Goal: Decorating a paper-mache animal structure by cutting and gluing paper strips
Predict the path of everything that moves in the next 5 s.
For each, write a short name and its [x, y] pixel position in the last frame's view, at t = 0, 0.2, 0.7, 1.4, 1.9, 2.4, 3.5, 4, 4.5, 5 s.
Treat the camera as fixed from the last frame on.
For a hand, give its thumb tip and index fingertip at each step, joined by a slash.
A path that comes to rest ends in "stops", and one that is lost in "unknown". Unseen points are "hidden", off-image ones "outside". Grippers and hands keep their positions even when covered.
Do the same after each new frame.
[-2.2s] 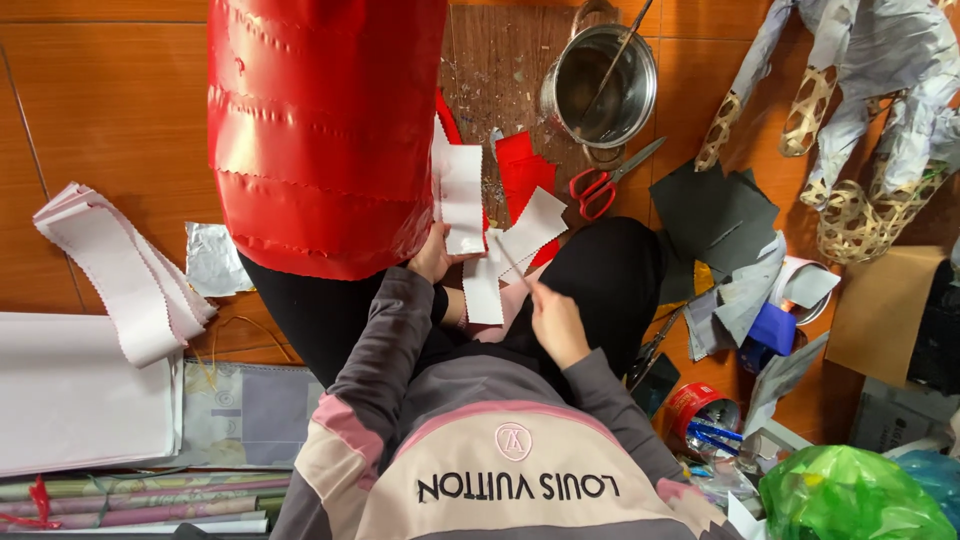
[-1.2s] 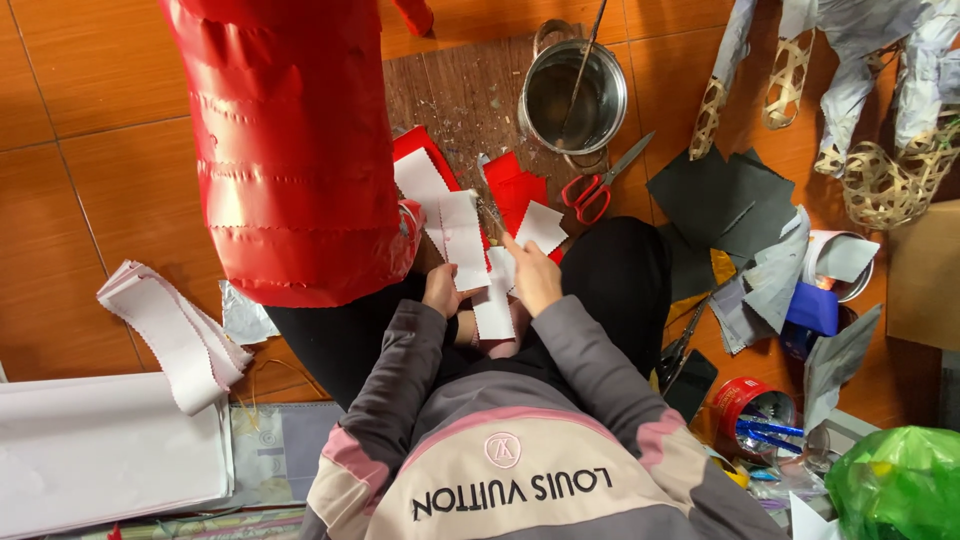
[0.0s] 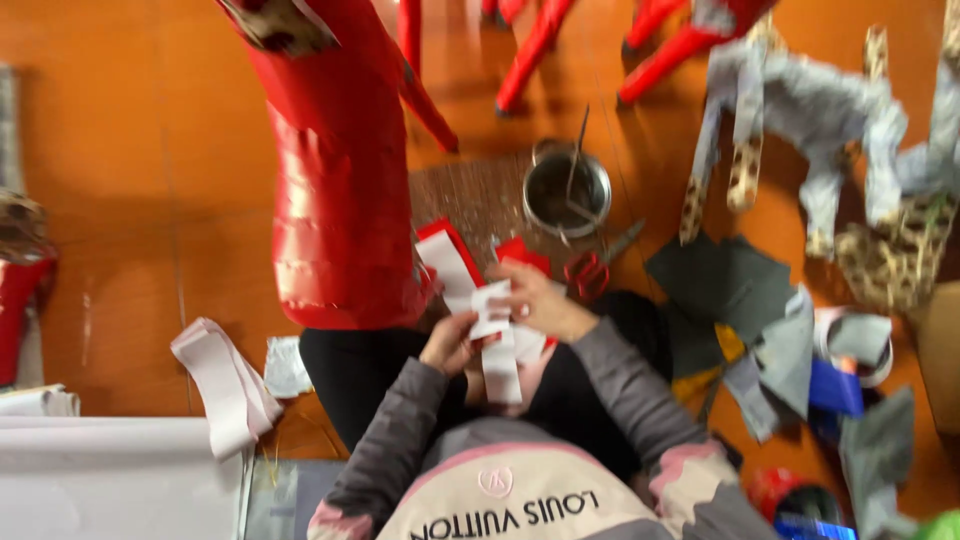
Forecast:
red paper strip with white back: [490, 309] [487, 304] [386, 236] [288, 39] [296, 51] [287, 53] [300, 57] hidden hidden hidden
red paper strip with white back: [530, 342] [530, 342] [530, 342] [530, 342] [530, 342] [530, 342] [530, 342] [530, 342] [533, 315] [528, 294]
left hand: [476, 310]/[483, 311] [474, 310]/[467, 291] [315, 240]/[318, 233] outside outside outside outside [473, 334]/[483, 333] [462, 340]/[467, 338] [521, 330]/[515, 305]
right hand: [502, 285]/[509, 280] [502, 301]/[488, 296] [465, 228]/[461, 218] [341, 15]/[353, 18] [357, 13]/outside [366, 6]/outside [396, 79]/[373, 22] [508, 323]/[509, 327] [549, 302]/[554, 282] [544, 289]/[541, 275]

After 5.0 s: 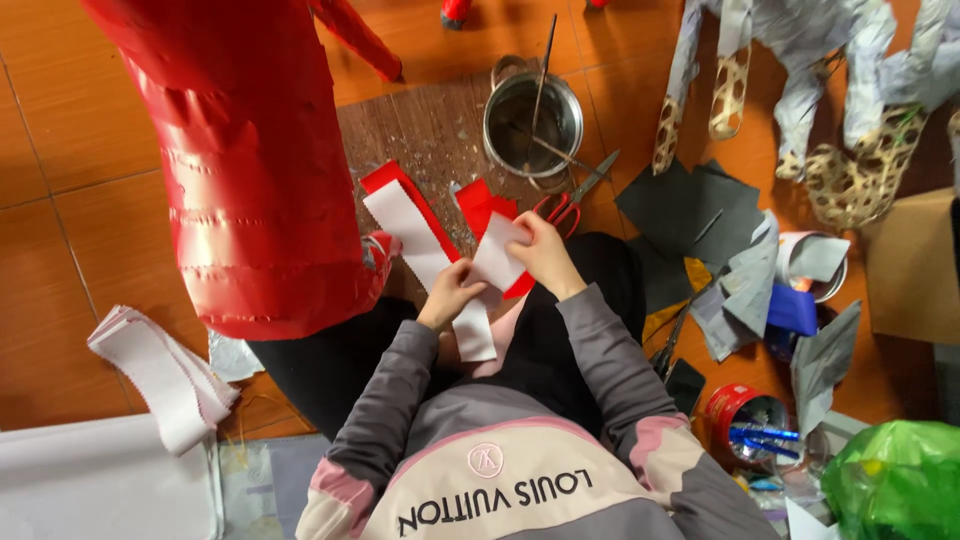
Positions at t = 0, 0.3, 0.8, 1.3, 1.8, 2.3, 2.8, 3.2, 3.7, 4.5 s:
thin wooden glue stick: [559, 154] [556, 154] [502, 180] [506, 228] [430, 251] [461, 325] [429, 256] [456, 255] [462, 262] [515, 174]
red paper strip with white back: [495, 255] [423, 263] [426, 267] [372, 288] [377, 280] [377, 273] [375, 280] [368, 280] [368, 288] [390, 310]
left hand: [490, 291]/[481, 264] [454, 284]/[451, 281] [436, 277]/[430, 269] [428, 273]/[411, 262] [435, 275]/[420, 272] [428, 275]/[432, 276] [426, 277]/[425, 279] stops
right hand: [513, 248]/[508, 232] [567, 181]/[565, 152] [510, 223]/[508, 206] [514, 242]/[501, 234] [464, 285]/[451, 266] [496, 349]/[483, 339] [454, 278]/[443, 266] [476, 277]/[466, 263] [480, 279]/[469, 266] [531, 222]/[523, 202]

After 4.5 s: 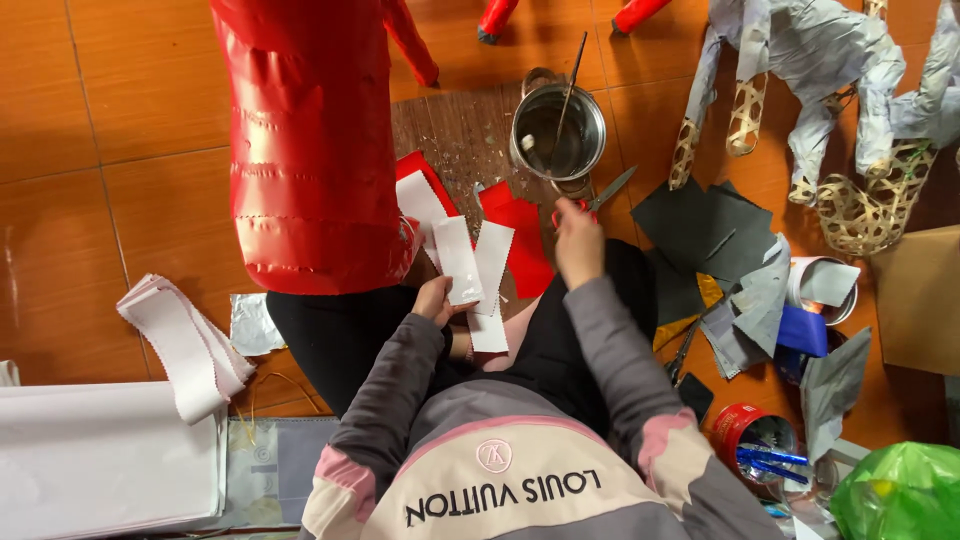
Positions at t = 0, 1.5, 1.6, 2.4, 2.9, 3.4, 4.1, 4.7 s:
thin wooden glue stick: [549, 179] hidden hidden hidden hidden [587, 180] stops
red paper strip with white back: [458, 261] outside outside outside outside outside outside outside
left hand: [458, 275]/[449, 275] outside outside outside outside outside outside outside
right hand: [562, 224]/[555, 205] outside outside outside outside outside outside outside

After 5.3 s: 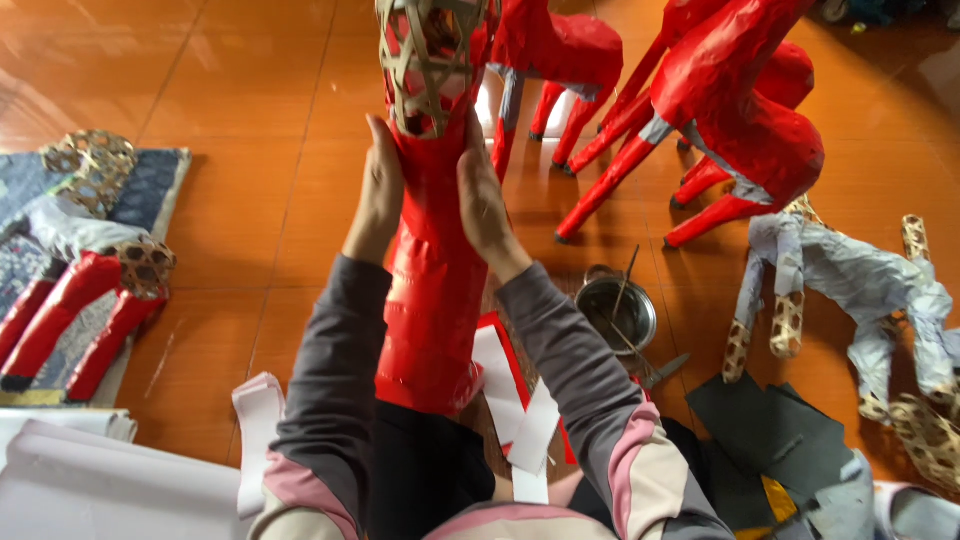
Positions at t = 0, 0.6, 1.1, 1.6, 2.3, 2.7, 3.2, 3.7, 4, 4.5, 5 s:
thin wooden glue stick: [626, 342] [626, 342] [623, 319] [585, 325] [526, 372] [517, 384] [528, 441] [520, 380] [509, 373] [534, 379] [588, 322]
red paper strip with white back: [535, 428] [535, 428] [535, 428] [517, 395] [507, 389] stops
left hand: [370, 116]/[423, 97] [523, 424]/[526, 419] [530, 439]/[516, 425] [512, 419]/[506, 410] [501, 403]/[490, 395] [507, 411]/[497, 414] [507, 411]/[508, 415] [502, 406]/[498, 411] [504, 408]/[498, 414] [502, 404]/[495, 410] [506, 403]/[504, 407]
right hand: [470, 153]/[471, 109] [538, 425]/[539, 427] [621, 348]/[621, 334] [585, 372]/[593, 354] [559, 412]/[551, 395] [550, 426]/[541, 411] [564, 492]/[553, 477] [552, 428]/[545, 408] [538, 418]/[530, 397] [559, 417]/[552, 402] [604, 368]/[601, 353]

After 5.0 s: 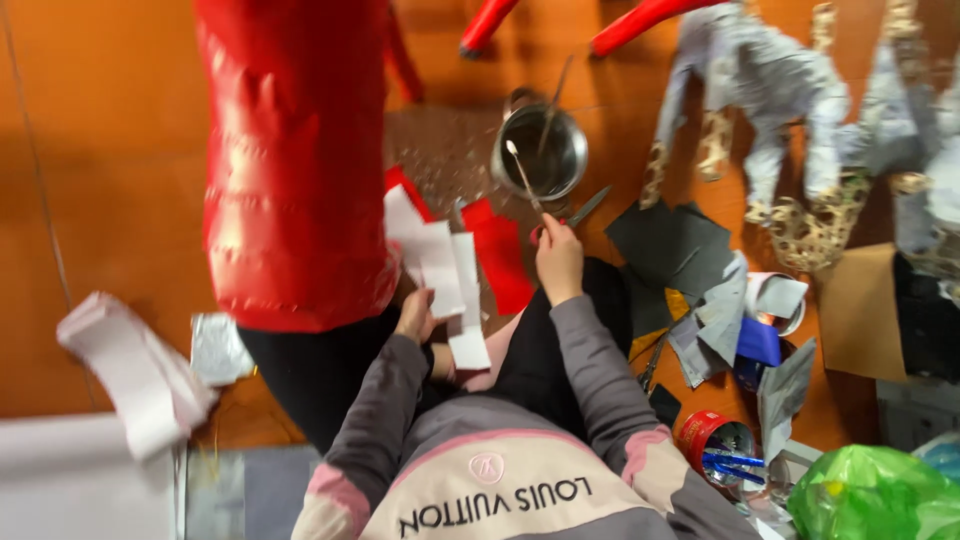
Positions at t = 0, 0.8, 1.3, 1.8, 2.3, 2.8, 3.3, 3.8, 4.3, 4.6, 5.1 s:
thin wooden glue stick: [528, 185] [566, 189] stops
red paper strip with white back: [437, 270] [498, 298] [344, 77] outside outside outside outside outside outside hidden hidden
left hand: [438, 284]/[434, 285] [477, 301]/[470, 271] [199, 137]/[191, 127] outside outside outside outside unknown
right hand: [543, 232]/[538, 215] [524, 289]/[530, 287] [475, 114]/[486, 93] outside outside outside outside outside outside [483, 169]/[482, 141] [459, 312]/[457, 292]

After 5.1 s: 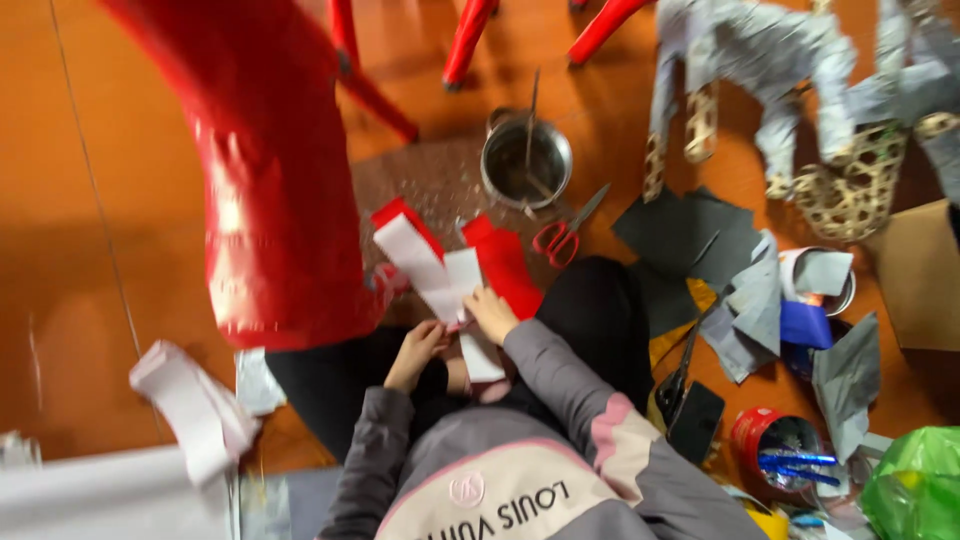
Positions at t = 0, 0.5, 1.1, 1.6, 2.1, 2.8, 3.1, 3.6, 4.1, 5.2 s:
thin wooden glue stick: [540, 186] [540, 186] [509, 197] [478, 221] [444, 265] [483, 304] [434, 272] [436, 268] [461, 273] [537, 194]
red paper strip with white back: [465, 285] [446, 279] [440, 274] [432, 275] [431, 279] [436, 279] [442, 285] [438, 284] [437, 283] [451, 256]
left hand: [442, 325]/[447, 323] [442, 297]/[437, 296] [432, 289]/[429, 286] [428, 287]/[423, 288] [429, 292]/[429, 292] [433, 293]/[437, 290] [436, 302]/[433, 303] [434, 299]/[433, 300] [431, 298]/[432, 295] [442, 260]/[442, 251]
right hand: [471, 325]/[466, 306] [490, 267]/[493, 264] [525, 234]/[525, 221] [505, 259]/[499, 250] [482, 295]/[475, 285] [515, 330]/[500, 308] [472, 309]/[454, 288] [474, 307]/[456, 286] [492, 308]/[476, 290] [472, 273]/[471, 271]

